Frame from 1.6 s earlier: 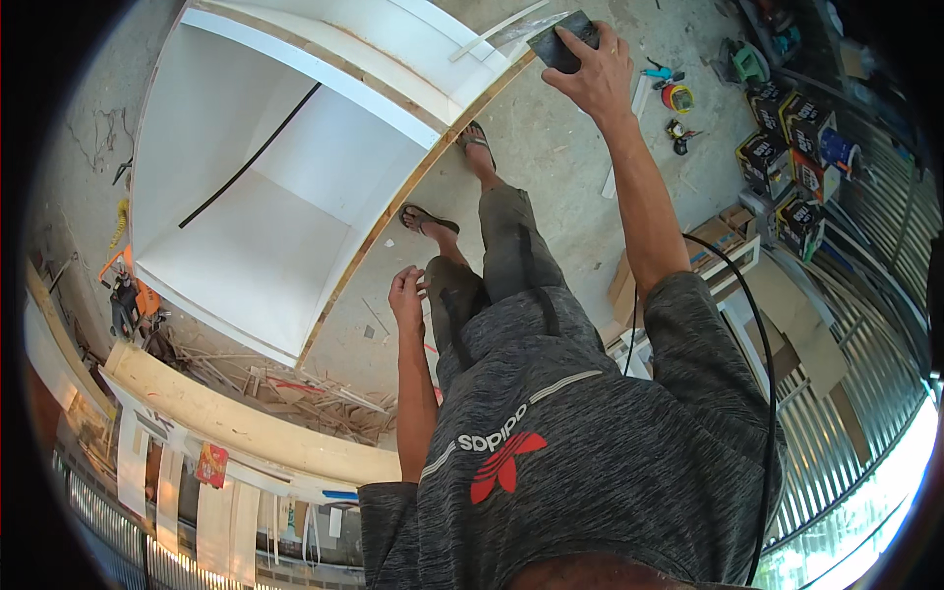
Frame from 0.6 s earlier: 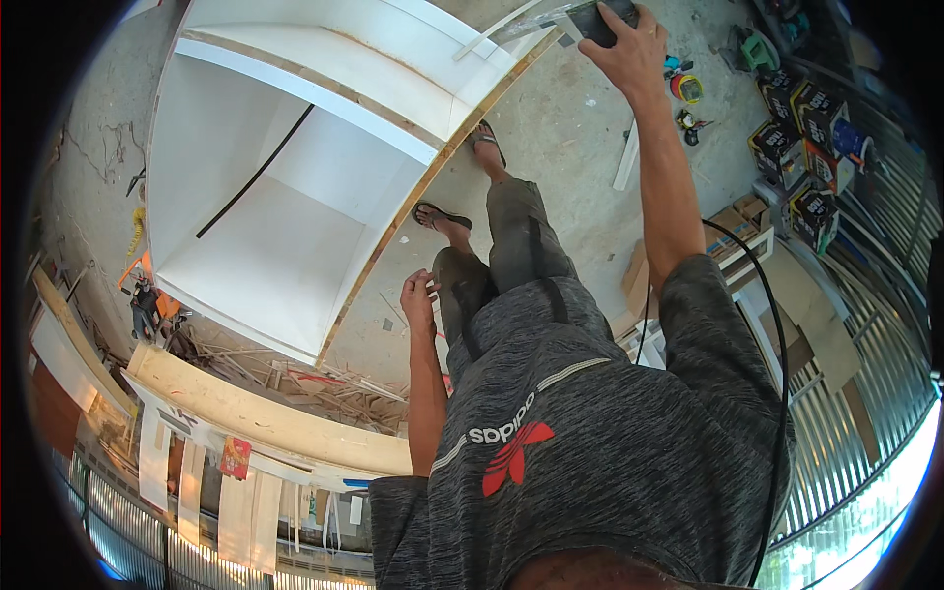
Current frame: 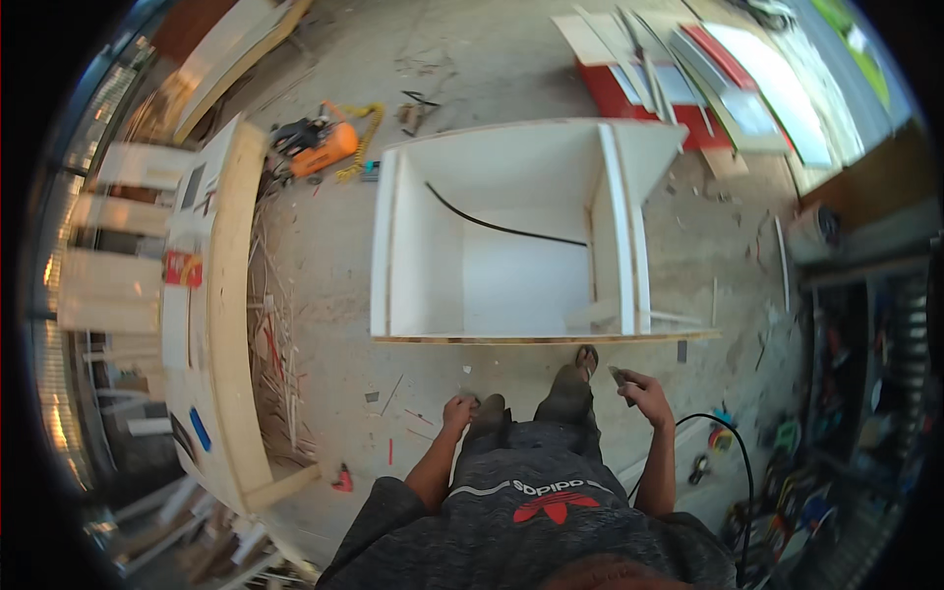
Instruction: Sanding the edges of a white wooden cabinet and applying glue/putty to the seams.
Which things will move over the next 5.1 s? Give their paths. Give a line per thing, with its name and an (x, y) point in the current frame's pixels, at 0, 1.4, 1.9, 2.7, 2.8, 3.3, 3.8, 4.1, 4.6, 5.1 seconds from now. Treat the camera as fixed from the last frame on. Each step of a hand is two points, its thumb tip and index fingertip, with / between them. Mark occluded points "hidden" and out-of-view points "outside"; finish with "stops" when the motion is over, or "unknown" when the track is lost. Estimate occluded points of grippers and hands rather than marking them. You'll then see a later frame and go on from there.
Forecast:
dark square scraper: (622, 385) (257, 249) (272, 246) (306, 162) (304, 165) (314, 169) (356, 156) (397, 168) (363, 245) (385, 208)
left hand: (473, 396)/(476, 400) (306, 371)/(307, 369) (261, 299)/(267, 302) (268, 278)/(272, 282) (267, 286)/(271, 291) (282, 266)/(287, 272) (299, 200)/(302, 203) (342, 145)/(344, 150) (443, 108)/(446, 111) (532, 130)/(531, 134)
right hand: (622, 385)/(618, 376) (265, 236)/(259, 243) (277, 248)/(273, 237) (302, 161)/(306, 165) (301, 164)/(305, 168) (309, 169)/(315, 171) (351, 153)/(360, 154) (393, 165)/(402, 169) (358, 243)/(370, 251) (380, 204)/(386, 217)

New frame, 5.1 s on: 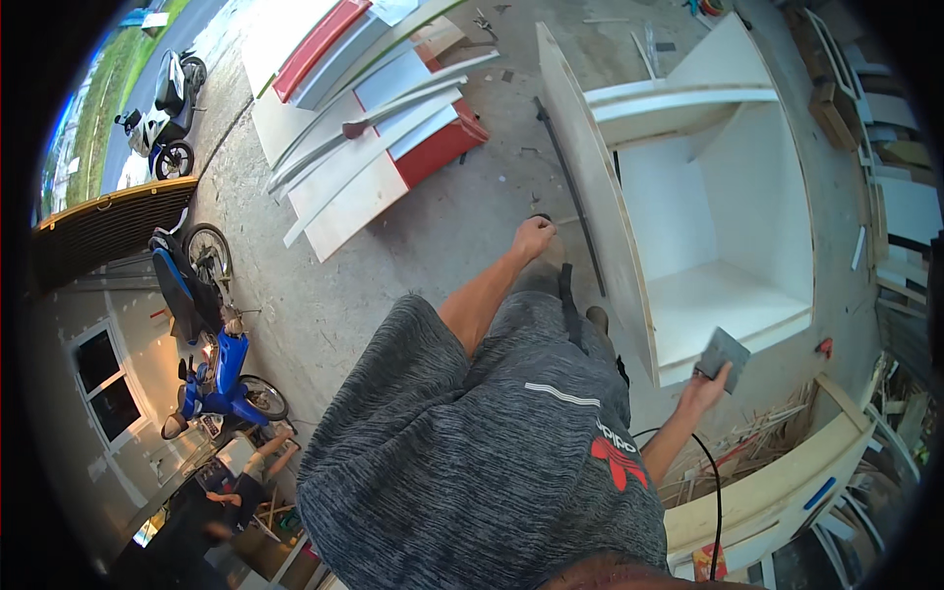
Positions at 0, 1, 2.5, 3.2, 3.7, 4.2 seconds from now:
dark square scraper: (723, 358) (612, 311) (444, 140) (388, 46) (476, 78) (529, 119)
long gray edge banding strip: hidden hidden (483, 167) (381, 108) (427, 137) (416, 169)
left hand: (552, 230)/(549, 231) (421, 146)/(426, 149) (401, 141)/(407, 137) (307, 139)/(311, 134) (282, 149)/(281, 150) (254, 150)/(257, 145)
right hand: (730, 363)/(725, 355) (618, 308)/(621, 310) (450, 131)/(448, 136) (396, 38)/(403, 43) (492, 76)/(490, 76) (537, 104)/(531, 105)

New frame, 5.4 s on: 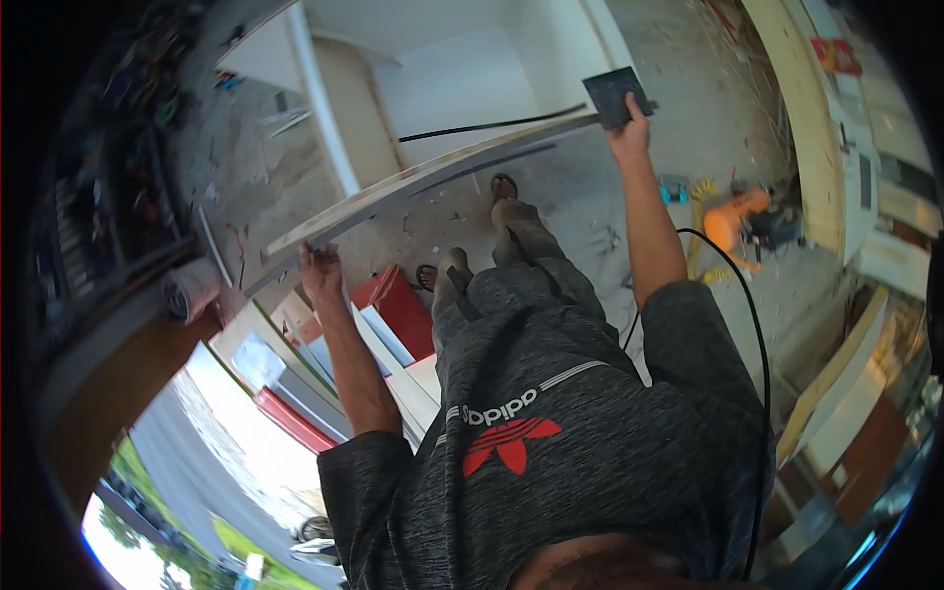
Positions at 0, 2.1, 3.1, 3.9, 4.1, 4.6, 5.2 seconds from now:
dark square scraper: (615, 96) (734, 230) (775, 198) (844, 146) (849, 138) (856, 107) (840, 102)
red and yellow glue can: (835, 56) (835, 56) (835, 56) (832, 55) (837, 58) (849, 63) (853, 69)
long gray edge banding strip: (443, 174) (500, 153) hidden hidden hidden hidden hidden
left hand: (298, 247)/(306, 238) (404, 223)/(413, 230) (758, 65)/(747, 61) (819, 41)/(818, 29) (820, 47)/(824, 43) (833, 58)/(834, 42) (834, 68)/(846, 62)
right hand: (628, 93)/(618, 88) (744, 227)/(736, 225) (778, 195)/(775, 199) (848, 147)/(843, 148) (853, 139)/(848, 139) (860, 108)/(856, 107) (843, 101)/(840, 101)

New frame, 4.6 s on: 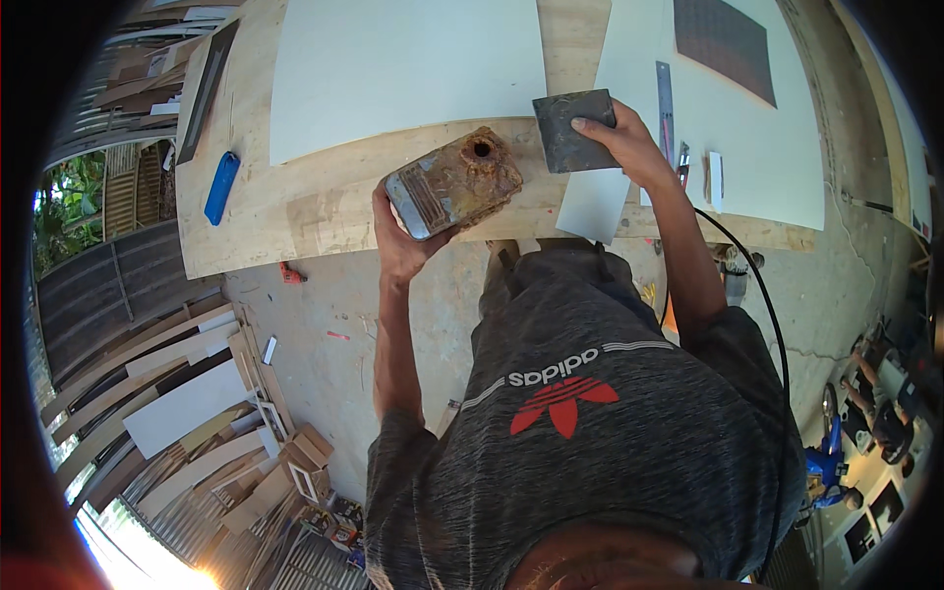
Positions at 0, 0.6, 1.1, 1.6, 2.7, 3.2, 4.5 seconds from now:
dark square scraper: (575, 131) (567, 167) (575, 177) (577, 177) (518, 123) (505, 142) (333, 386)
red and yellow glue can: (450, 184) (470, 194) (485, 193) (486, 189) (453, 216) (447, 208) (475, 236)
left hand: (459, 227)/(403, 178) (486, 221)/(445, 156) (509, 214)/(480, 150) (511, 208)/(486, 146) (492, 219)/(444, 172) (485, 208)/(424, 178) (457, 312)/(438, 302)
right hand: (577, 121)/(573, 115) (562, 159)/(562, 150) (573, 168)/(574, 160) (576, 168)/(575, 152) (514, 112)/(520, 101) (513, 141)/(517, 132) (315, 362)/(317, 392)

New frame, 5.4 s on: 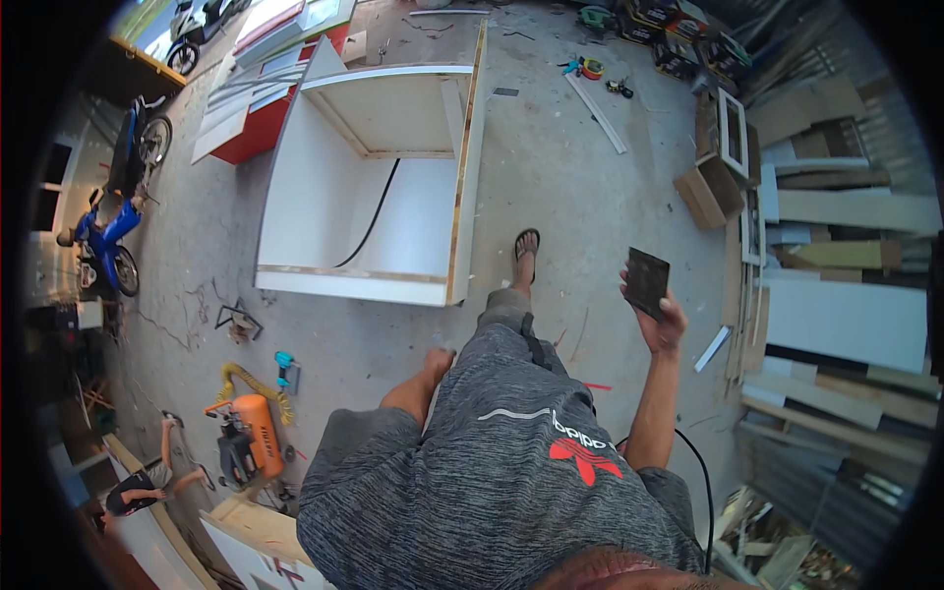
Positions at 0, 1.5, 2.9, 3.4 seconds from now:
dark square scraper: (646, 282) (490, 51) (488, 43) (491, 41)
left hand: (452, 360)/(445, 361) (499, 192)/(500, 208) (498, 181)/(499, 199) (500, 176)/(500, 194)
right hand: (661, 302)/(639, 259) (496, 64)/(485, 49) (498, 52)/(484, 42) (501, 51)/(488, 41)

